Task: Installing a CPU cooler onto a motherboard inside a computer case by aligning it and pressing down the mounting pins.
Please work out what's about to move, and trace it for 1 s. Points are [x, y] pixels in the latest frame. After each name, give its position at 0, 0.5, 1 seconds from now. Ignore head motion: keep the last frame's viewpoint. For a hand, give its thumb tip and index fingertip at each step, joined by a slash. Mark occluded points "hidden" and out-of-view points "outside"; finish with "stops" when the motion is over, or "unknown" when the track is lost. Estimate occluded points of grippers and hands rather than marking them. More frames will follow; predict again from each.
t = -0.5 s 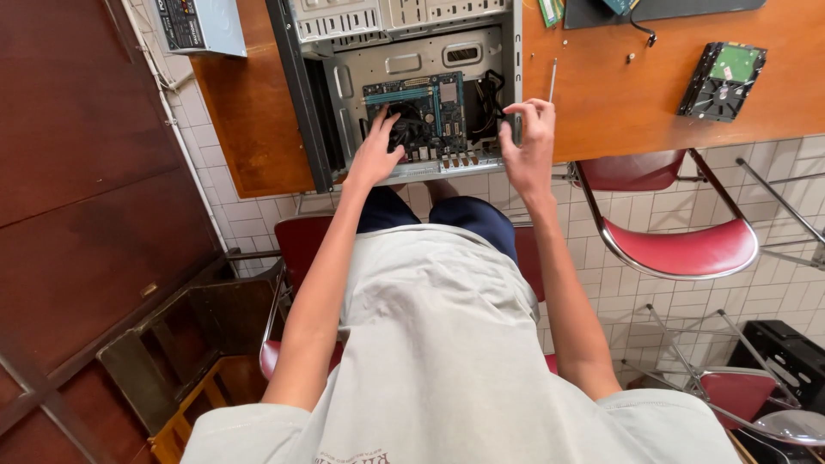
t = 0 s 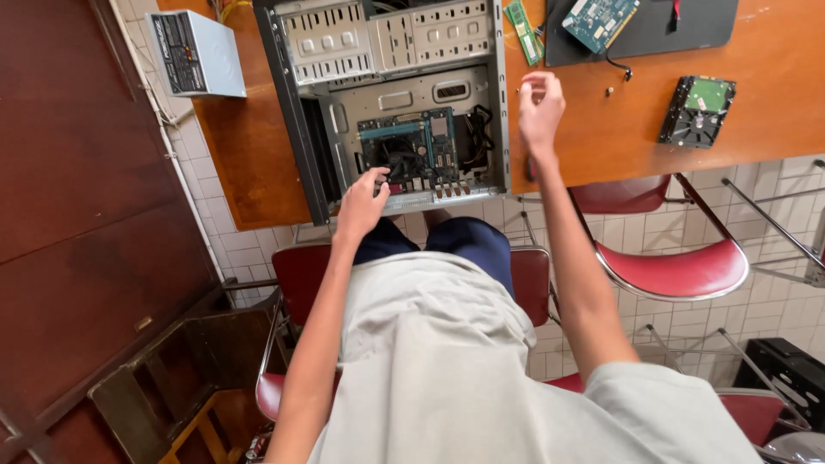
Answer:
green RAM stick: [526, 31] [512, 15] [533, 17]
right hand: [525, 83]/[520, 80] [515, 38]/[529, 29] [538, 42]/[535, 38]

